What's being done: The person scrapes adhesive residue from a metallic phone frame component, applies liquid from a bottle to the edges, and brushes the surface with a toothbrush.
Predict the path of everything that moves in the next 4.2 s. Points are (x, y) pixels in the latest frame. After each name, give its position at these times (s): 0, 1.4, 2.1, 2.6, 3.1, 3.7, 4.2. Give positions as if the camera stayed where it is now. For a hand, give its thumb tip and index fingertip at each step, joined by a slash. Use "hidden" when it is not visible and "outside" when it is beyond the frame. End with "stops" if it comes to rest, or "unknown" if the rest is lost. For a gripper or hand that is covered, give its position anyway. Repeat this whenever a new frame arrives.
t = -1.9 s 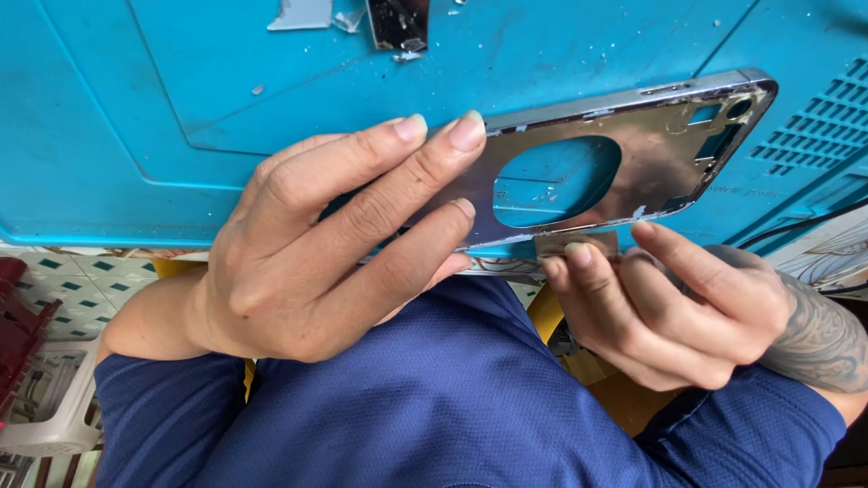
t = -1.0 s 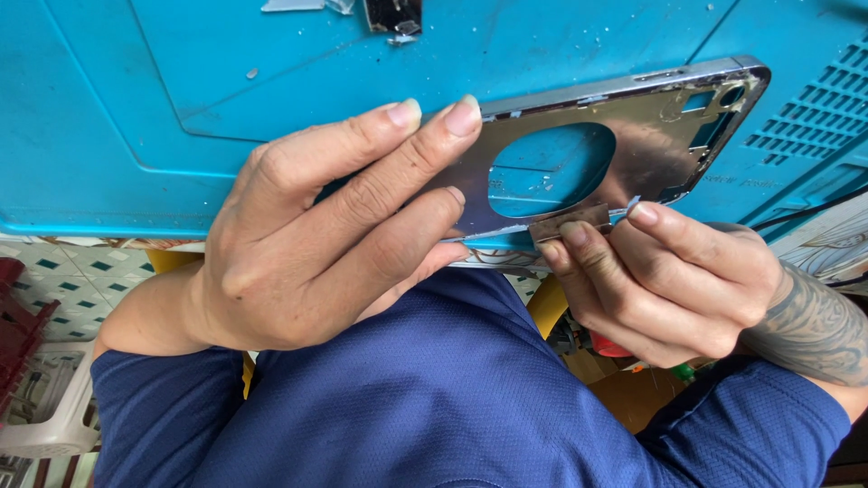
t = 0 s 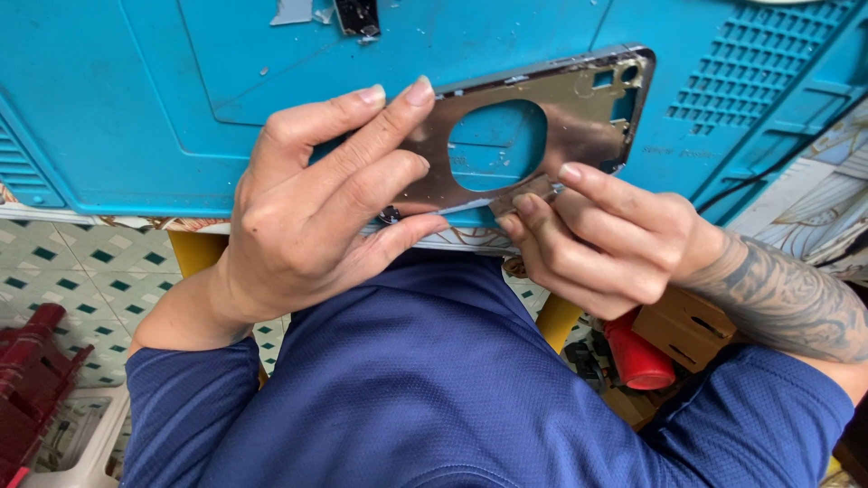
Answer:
metal phone frame: (505, 138) (490, 141) (488, 142) (483, 124) (481, 131) (477, 132) (460, 126)
small razor blade: (522, 197) (523, 198) (476, 180) (460, 179) (455, 189) (448, 196) (443, 194)
left hand: (459, 213)/(413, 165) (444, 223)/(399, 156) (450, 231)/(404, 162) (450, 193)/(441, 168) (445, 188)/(439, 179) (442, 197)/(436, 182) (455, 205)/(436, 175)
right hand: (506, 221)/(521, 221) (515, 232)/(507, 221) (489, 157)/(494, 171) (469, 154)/(473, 168) (472, 156)/(472, 180) (461, 170)/(478, 187) (453, 170)/(468, 182)

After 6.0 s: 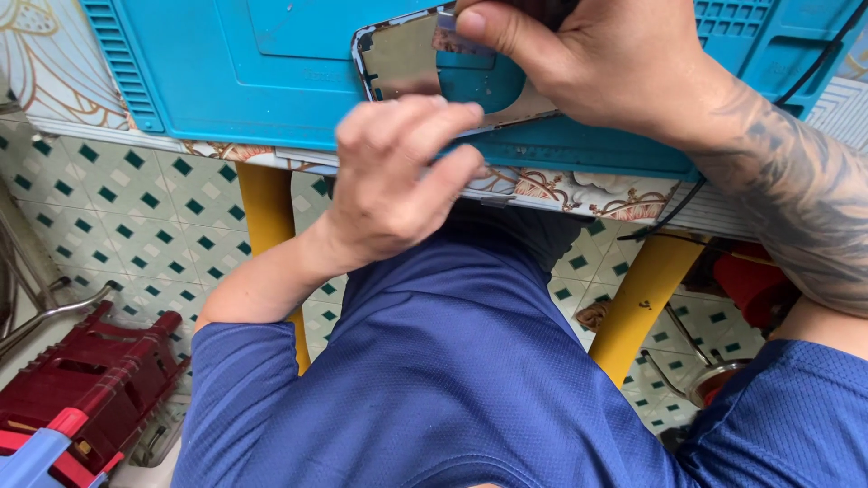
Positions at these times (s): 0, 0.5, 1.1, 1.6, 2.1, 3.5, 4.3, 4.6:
metal phone frame: hidden (447, 80) (448, 39) (450, 34) (450, 40) (453, 56) (458, 60) (459, 61)
small razor blade: hidden (440, 52) (436, 109) (431, 107) (423, 105) (445, 113) (453, 118) (455, 118)
left hand: (466, 148)/(469, 152) (353, 31)/(329, 44) (445, 131)/(423, 76) (447, 132)/(425, 86) (441, 123)/(420, 99) (442, 133)/(433, 101) (456, 140)/(442, 94) (456, 137)/(446, 98)

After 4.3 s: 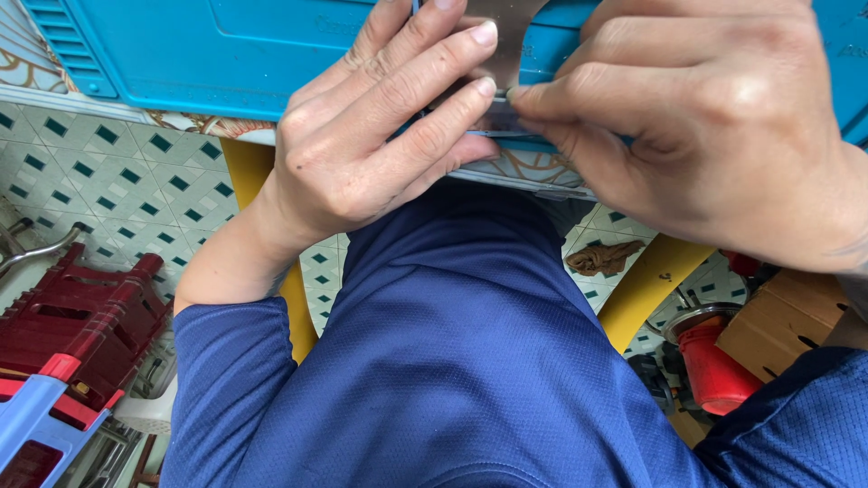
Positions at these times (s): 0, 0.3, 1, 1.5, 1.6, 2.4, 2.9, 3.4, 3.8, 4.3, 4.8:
metal phone frame: (515, 30) (515, 31) (518, 35) (518, 36) (517, 37) (522, 39) (522, 47) (522, 46) (524, 42) (541, 33) (532, 40)
small razor blade: (499, 114) (500, 112) (510, 116) (503, 115) (500, 116) (498, 108) (500, 112) (499, 117) (492, 124) stops
left hand: (502, 145)/(489, 81) (501, 141)/(493, 87) (503, 149)/(494, 86) (503, 146)/(494, 86) (500, 143)/(487, 93) (497, 139)/(486, 93) (498, 137)/(494, 95) (501, 146)/(494, 86) (499, 155)/(476, 96) (502, 152)/(465, 95) (504, 149)/(468, 99)
right hand: (520, 92)/(526, 108) (518, 97)/(536, 112) (503, 105)/(541, 91) (540, 74)/(542, 118) (544, 68)/(545, 117) (539, 76)/(569, 125) (564, 61)/(547, 127) (537, 79)/(536, 123) (543, 82)/(544, 127) (544, 77)/(533, 123) (545, 79)/(534, 128)

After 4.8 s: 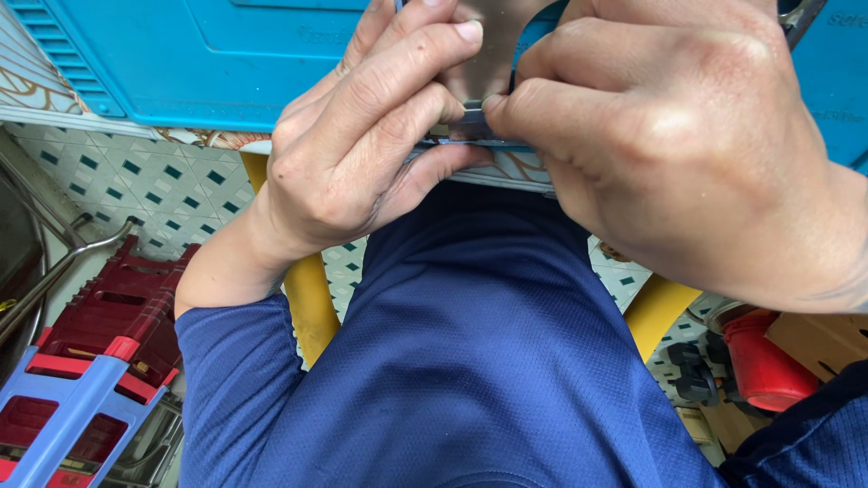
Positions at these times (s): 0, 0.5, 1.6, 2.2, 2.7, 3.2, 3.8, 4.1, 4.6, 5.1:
metal phone frame: (513, 30) (514, 27) (507, 26) (512, 31) (514, 34) (517, 42) (516, 44) (540, 26) (581, 24) (584, 18)
small razor blade: (469, 122) (495, 116) (475, 112) (479, 114) hidden hidden (488, 110) (492, 109) (515, 104) (516, 105)
left hand: (488, 150)/(449, 98) (487, 147)/(473, 89) (485, 144)/(456, 85) (483, 136)/(466, 85) (484, 150)/(481, 89) (483, 150)/(479, 94) (490, 194)/(461, 79) (465, 160)/(441, 134) (469, 127)/(410, 192) (479, 166)/(421, 229)
right hand: (529, 72)/(522, 125) (516, 69)/(555, 128) (552, 80)/(532, 130) (542, 66)/(548, 119) unknown

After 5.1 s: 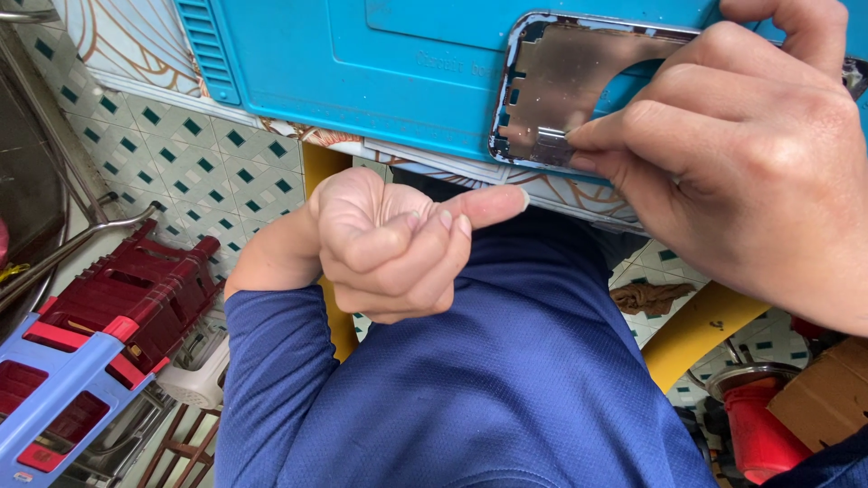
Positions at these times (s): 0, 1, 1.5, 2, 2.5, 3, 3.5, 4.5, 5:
metal phone frame: (624, 84) (638, 74) (627, 69) (628, 72) (634, 72) (625, 71) (628, 44) outside outside
small razor blade: (556, 146) (581, 143) (583, 145) (584, 144) (584, 145) (578, 141) (571, 120) outside outside
left hand: (518, 192)/(458, 241) (532, 162)/(536, 111) (531, 145)/(530, 103) (529, 141)/(529, 100) (525, 139)/(528, 105) (524, 133)/(525, 98) (523, 129)/(518, 86) outside outside
right hand: (565, 132)/(586, 143) (595, 136)/(599, 142) (595, 121)/(649, 162) (595, 123)/(626, 150) (597, 121)/(643, 158) (599, 114)/(643, 165) (611, 100)/(619, 149) outside outside

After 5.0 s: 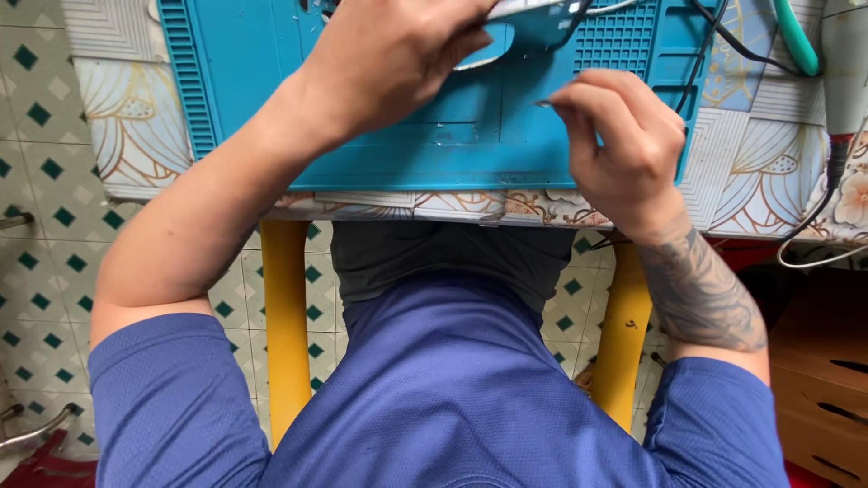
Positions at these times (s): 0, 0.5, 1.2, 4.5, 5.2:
metal phone frame: (499, 24) (511, 25) (482, 62) (469, 46) (518, 151)
small razor blade: (545, 103) (471, 57) (472, 52) (571, 78) (631, 67)
left hand: (483, 35)/(481, 16) (490, 36)/(478, 37) (399, 84)/(397, 73) (452, 9)/(479, 10) (463, 205)/(390, 68)
right hand: (566, 93)/(557, 97) (496, 41)/(484, 56) (493, 41)/(492, 52) (598, 56)/(649, 17) (641, 71)/(681, 53)

